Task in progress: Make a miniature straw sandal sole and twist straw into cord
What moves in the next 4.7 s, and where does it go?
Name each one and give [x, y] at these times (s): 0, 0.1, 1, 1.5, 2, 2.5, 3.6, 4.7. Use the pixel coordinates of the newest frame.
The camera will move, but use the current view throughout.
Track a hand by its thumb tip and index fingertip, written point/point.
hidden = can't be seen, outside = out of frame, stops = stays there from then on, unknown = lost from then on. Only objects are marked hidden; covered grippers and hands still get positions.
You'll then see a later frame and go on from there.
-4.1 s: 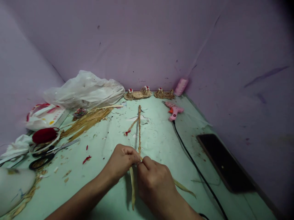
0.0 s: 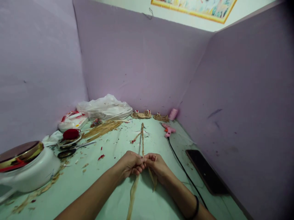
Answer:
left hand: [147, 160]/[145, 166] [146, 161]/[144, 166] [141, 164]/[140, 165] [143, 163]/[142, 165] [142, 168]/[139, 175] [140, 156]/[140, 161] [147, 165]/[142, 169] [145, 166]/[148, 167]
right hand: [142, 161]/[143, 162] [142, 161]/[143, 162] [145, 169]/[144, 174] [144, 158]/[144, 162] [144, 165]/[145, 165] [144, 163]/[146, 164] [145, 164]/[146, 165] [162, 160]/[163, 163]

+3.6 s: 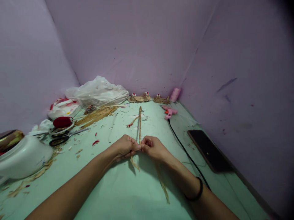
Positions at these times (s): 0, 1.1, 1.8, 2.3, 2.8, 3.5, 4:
pale straw strip: [117, 106] [117, 106] [117, 106] [126, 110] [140, 115] [149, 155] [147, 154]
left hand: [142, 148]/[137, 151] [140, 149]/[144, 150] [140, 151]/[144, 149] unknown
right hand: [141, 147]/[142, 147] [159, 141]/[160, 145] [114, 110]/[115, 110] unknown

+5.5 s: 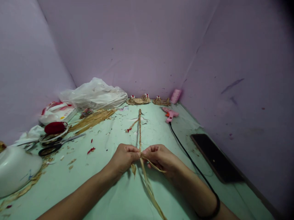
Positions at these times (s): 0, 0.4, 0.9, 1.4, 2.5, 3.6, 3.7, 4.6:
pale straw strip: [153, 166] [160, 169] hidden hidden hidden hidden hidden hidden
right hand: [141, 151]/[144, 159] [145, 156]/[145, 159] [143, 157]/[145, 160] [143, 160]/[142, 165] [136, 157]/[144, 156] [139, 157]/[142, 158] [139, 157]/[142, 158] [144, 161]/[145, 164]

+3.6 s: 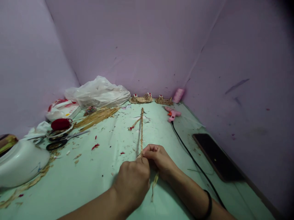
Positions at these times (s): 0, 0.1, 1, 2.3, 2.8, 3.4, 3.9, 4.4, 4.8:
left hand: [140, 170]/[145, 165] [144, 174]/[148, 171] [142, 158]/[140, 163] [144, 160]/[140, 168] [137, 176]/[142, 168] [141, 155]/[142, 156] [141, 162]/[140, 164] [142, 162]/[142, 165] [145, 160]/[141, 164]
right hand: [142, 154]/[145, 154] [142, 154]/[145, 155] [146, 157]/[147, 161] [142, 158]/[145, 162] [142, 157]/[142, 159] [140, 157]/[142, 161] [148, 161]/[142, 164] [144, 171]/[142, 179] [145, 148]/[146, 154]

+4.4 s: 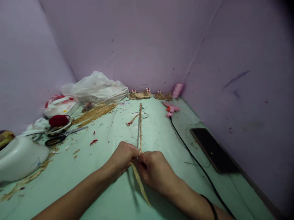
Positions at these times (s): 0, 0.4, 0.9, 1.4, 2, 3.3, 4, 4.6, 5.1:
left hand: [139, 156]/[139, 159] [141, 154]/[138, 158] [142, 154]/[142, 159] [137, 155]/[137, 160] [145, 176]/[145, 177] [139, 158]/[133, 163] [140, 156]/[138, 160] [124, 163]/[119, 170] [106, 108]/[107, 108]
right hand: [141, 164]/[139, 171] [142, 142]/[143, 148] [140, 151]/[143, 154] [138, 153]/[142, 156] [137, 153]/[139, 156] [143, 165]/[142, 170] [138, 150]/[139, 155] [135, 157]/[139, 159] [133, 155]/[139, 159]

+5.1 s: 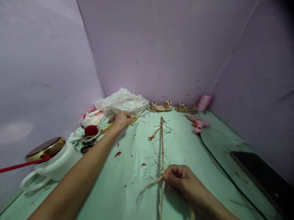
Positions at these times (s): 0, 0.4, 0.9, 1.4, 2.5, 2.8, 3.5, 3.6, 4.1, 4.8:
wide golden straw strip: hidden [135, 119] [134, 195] [135, 194] outside outside outside outside outside outside
left hand: [130, 120]/[131, 120] [135, 114]/[134, 116] [164, 172]/[158, 175] [162, 175]/[159, 177] [167, 184]/[168, 188] [169, 182]/[161, 178] [172, 181]/[161, 180] [172, 181]/[161, 180] [165, 181]/[164, 187] [165, 185]/[160, 190]
right hand: [160, 176]/[167, 182] [162, 175]/[166, 180] [163, 175]/[165, 179] [164, 175]/[164, 178] [166, 180]/[166, 179] [167, 180]/[168, 178] [167, 174]/[174, 181] [167, 176]/[172, 180] [165, 178]/[168, 180] [169, 180]/[171, 181]

